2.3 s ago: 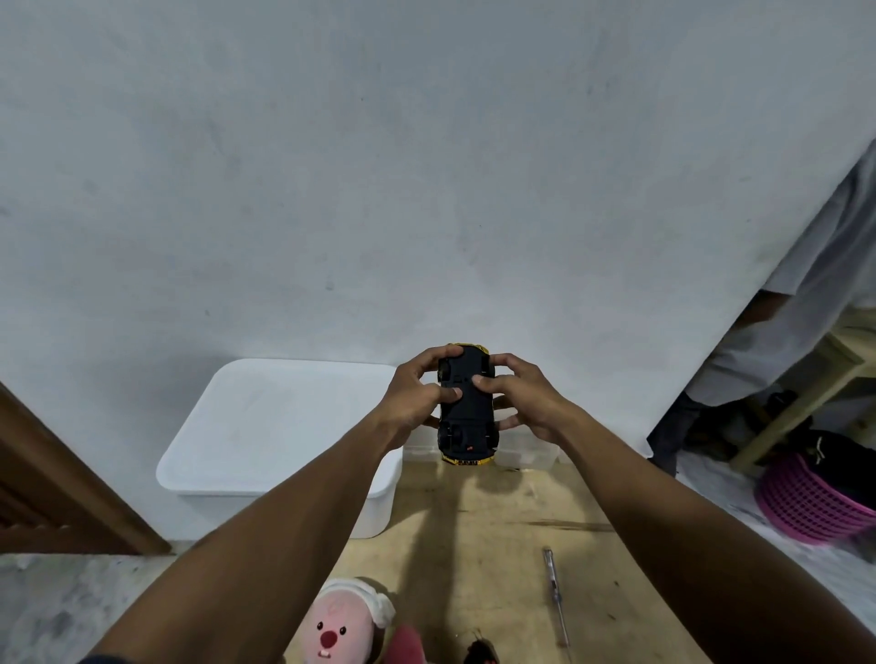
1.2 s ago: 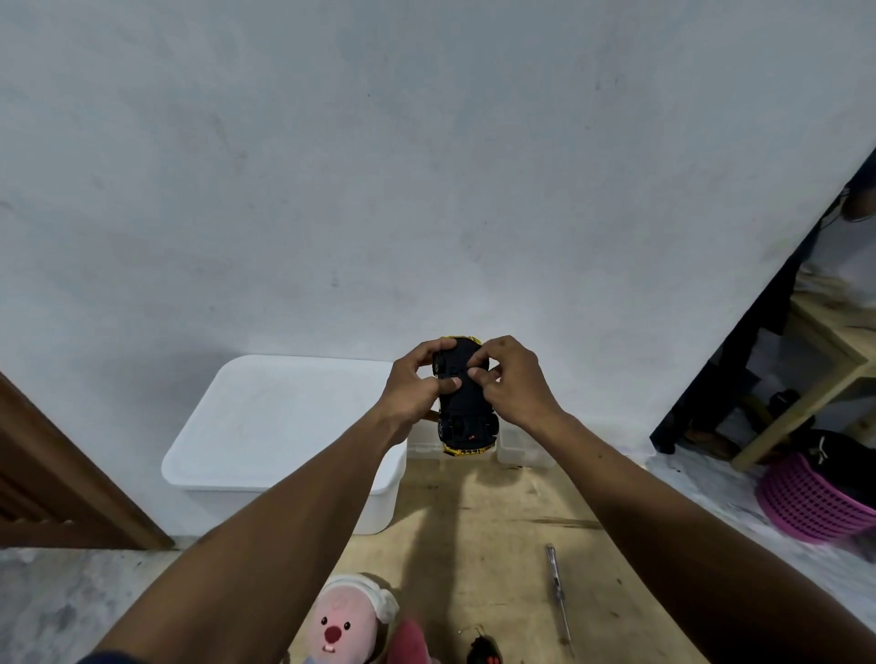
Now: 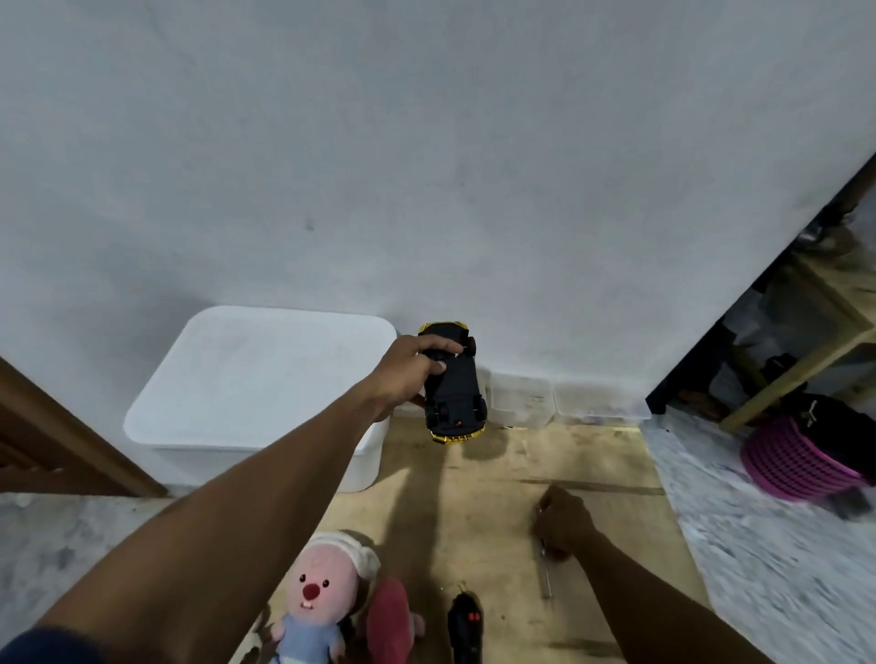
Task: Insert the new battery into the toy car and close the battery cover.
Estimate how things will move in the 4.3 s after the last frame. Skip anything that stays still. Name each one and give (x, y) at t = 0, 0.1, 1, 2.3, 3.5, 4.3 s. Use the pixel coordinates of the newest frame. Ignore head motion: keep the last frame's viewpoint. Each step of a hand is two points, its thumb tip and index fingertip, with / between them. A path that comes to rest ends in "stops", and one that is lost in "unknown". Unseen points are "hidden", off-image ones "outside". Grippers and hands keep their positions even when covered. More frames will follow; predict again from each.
yellow toy car: (453, 382) (454, 380) (453, 377) (451, 372) (440, 371) (434, 366)
clear-handled screwdriver: (545, 559) (539, 547) (486, 284) (476, 291) (445, 295) (435, 293)
left hand: (436, 366)/(463, 350) (438, 363)/(463, 348) (438, 357)/(461, 344) (435, 353)/(457, 338) (429, 349)/(445, 336) (418, 348)/(430, 335)
right hand: (537, 535)/(541, 518) (533, 519)/(533, 501) (501, 294)/(514, 239) (489, 297)/(501, 243) (457, 297)/(475, 262) (463, 296)/(470, 260)

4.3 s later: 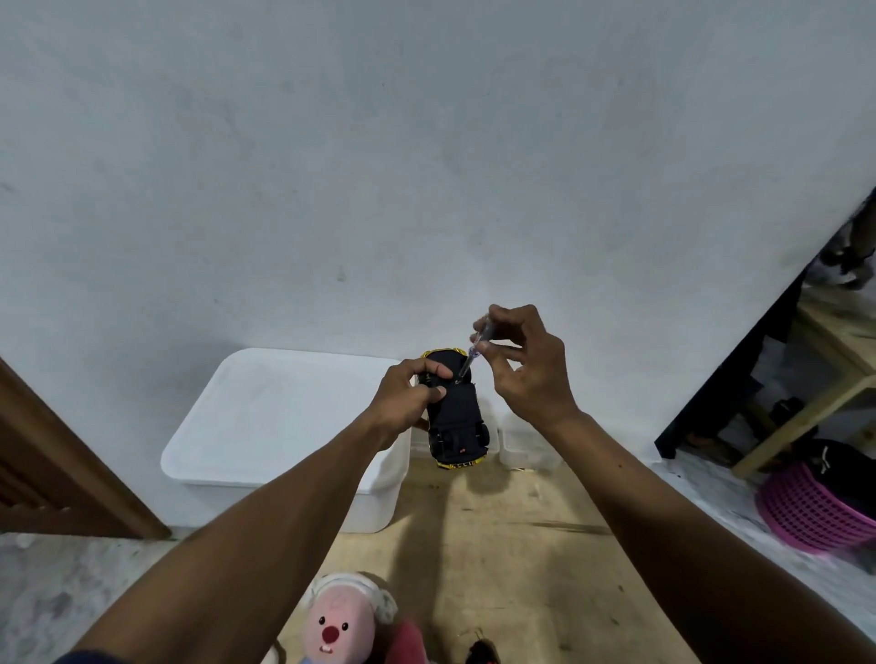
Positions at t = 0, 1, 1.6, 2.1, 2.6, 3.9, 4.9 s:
yellow toy car: (454, 408) (460, 412) (461, 412) (452, 407) (458, 408) (464, 395) (493, 401)
clear-handled screwdriver: (475, 349) (480, 346) (479, 350) (479, 348) (483, 342) (521, 355) (544, 424)
left hand: (439, 391)/(451, 378) (441, 394)/(458, 377) (440, 394)/(457, 377) (432, 391)/(449, 372) (438, 390)/(455, 371) (447, 373)/(460, 347) (486, 384)/(482, 358)
right hand: (484, 344)/(491, 312) (477, 344)/(490, 309) (478, 342)/(493, 310) (486, 345)/(500, 311) (481, 345)/(495, 301) (509, 363)/(509, 339) (506, 380)/(499, 386)

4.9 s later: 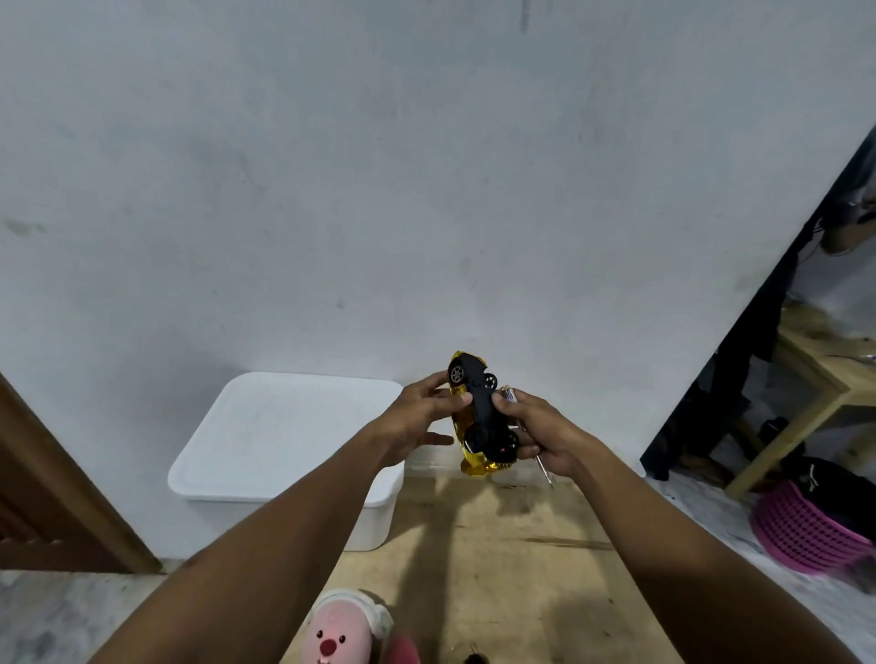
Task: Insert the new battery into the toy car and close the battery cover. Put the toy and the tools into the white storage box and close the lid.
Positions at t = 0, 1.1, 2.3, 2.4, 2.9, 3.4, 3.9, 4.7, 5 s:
yellow toy car: (480, 415) (474, 526) (451, 554) stops
clear-handled screwdriver: (527, 435) (537, 423) (499, 458) (498, 459) (497, 455) (502, 449) (442, 461) hidden hidden
long clear plastic case with lid: (435, 461) (435, 461) (452, 453) (450, 452) (449, 453) (453, 444) (449, 443) (457, 454) (457, 455)
left hand: (472, 398)/(470, 375) (493, 521)/(473, 478) (433, 457)/(434, 432) (427, 455)/(432, 435) (427, 456)/(435, 437) (434, 439)/(445, 423) (438, 445)/(443, 425) (429, 467)/(442, 437) (429, 477)/(443, 440)
right hand: (492, 395)/(486, 402) (524, 430)/(518, 411) (473, 471)/(469, 447) (472, 467)/(466, 448) (480, 471)/(465, 446) (480, 460)/(474, 449) (452, 459)/(440, 451) (481, 490)/(474, 472) (481, 491)/(473, 473)

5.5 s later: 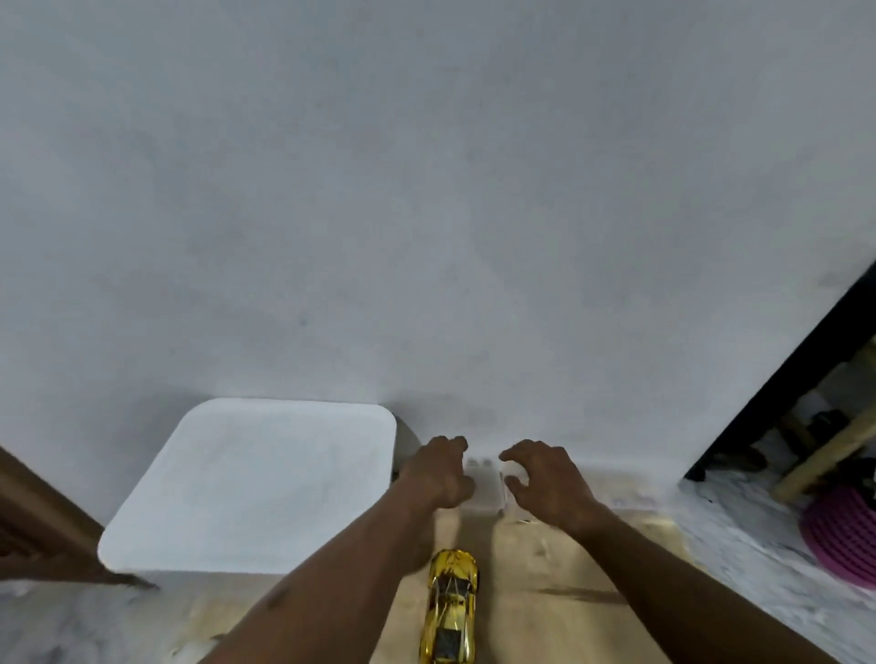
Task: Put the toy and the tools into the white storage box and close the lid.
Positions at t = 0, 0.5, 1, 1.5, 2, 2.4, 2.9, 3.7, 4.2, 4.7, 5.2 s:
white storage box lid: (260, 482) (260, 482) (272, 484) (276, 475) (365, 468) (603, 562) (622, 663) (649, 621) stops
white teddy bear: outside outside outside outside outside outside outside outside outside outside (202, 476)
pink plush doll in blue outfit: hidden hidden outside outside outside outside outside outside outside outside (278, 469)
left hand: (474, 480)/(463, 444) (240, 444)/(234, 416) (160, 462)/(156, 473) (148, 457)/(152, 462) (232, 437)/(224, 461) (508, 526)/(480, 517) (568, 657)/(512, 602) outside/(308, 662) outside/(155, 655) outside/(108, 591) (211, 452)/(202, 398)
right hand: (506, 472)/(499, 452) (408, 461)/(418, 445) (353, 461)/(382, 463) (345, 465)/(387, 458) (453, 420)/(499, 435) (700, 539)/(734, 564) (705, 635)/(739, 630) outside outside outside/(183, 620) (238, 468)/(274, 406)

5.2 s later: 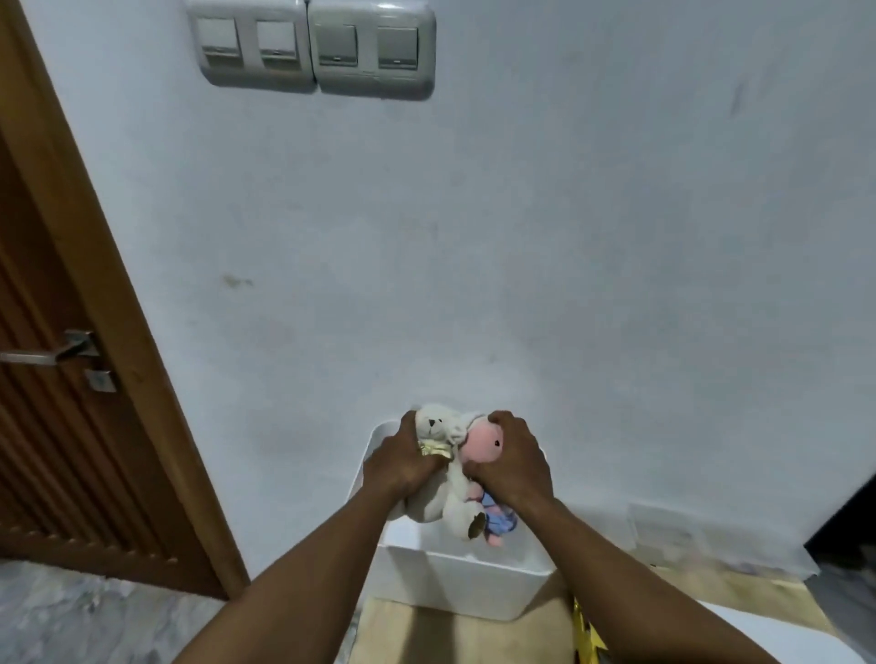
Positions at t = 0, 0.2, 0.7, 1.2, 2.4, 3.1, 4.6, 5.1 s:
white storage box lid: (780, 641) (780, 641) (780, 641) (780, 641) (780, 641) (780, 641) outside outside
white teddy bear: (441, 468) (439, 494) (422, 529) stops
pink plush doll in blue outfit: (489, 472) (481, 492) (485, 528) stops
pink plush fish: outside outside outside outside (471, 531) (431, 504) (437, 502) (437, 502)
black remote controller: outside outside outside outside (564, 528) (480, 509) (466, 513) (466, 513)
left hand: (453, 449)/(431, 410) (446, 466)/(418, 432) (463, 479)/(456, 470) outside/(553, 656) (506, 545)/(493, 505) (448, 472)/(431, 445) (719, 647)/(690, 649) (707, 659)/(665, 661)
right hand: (466, 466)/(486, 422) (467, 474)/(480, 437) (506, 469)/(502, 461) outside/(611, 662) (542, 537)/(556, 496) (469, 494)/(481, 471) outside outside

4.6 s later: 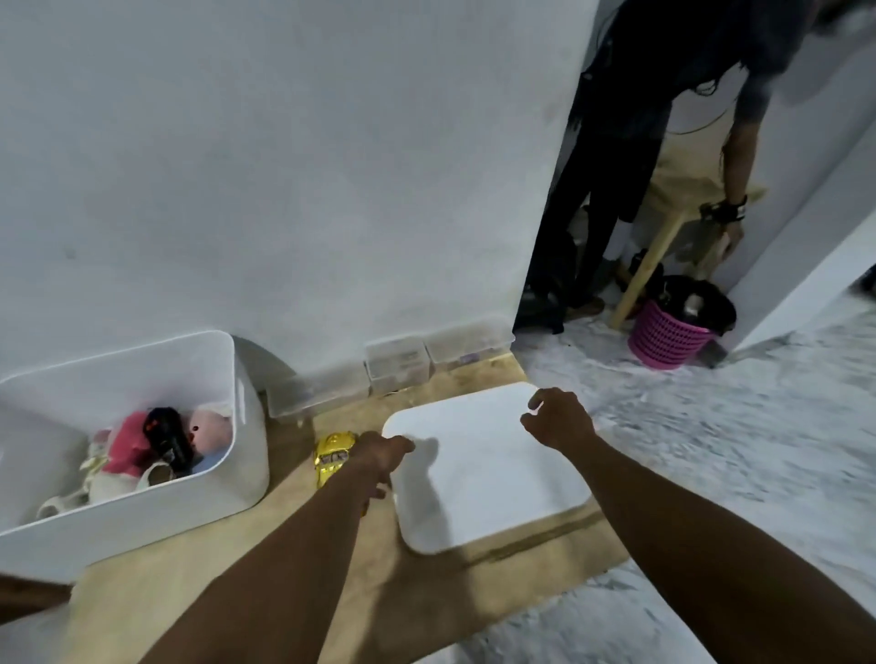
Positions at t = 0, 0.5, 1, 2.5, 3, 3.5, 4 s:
white storage box lid: (486, 465) (474, 481) (478, 417) (220, 421) stops
left hand: (412, 445)/(398, 456) (425, 452)/(403, 467) (394, 404)/(389, 405) outside outside outside outside
right hand: (527, 418)/(528, 408) (548, 427)/(558, 427) (553, 363)/(572, 378) (194, 364)/(233, 370) (212, 363)/(253, 366) (210, 365)/(251, 367) (190, 363)/(231, 328)

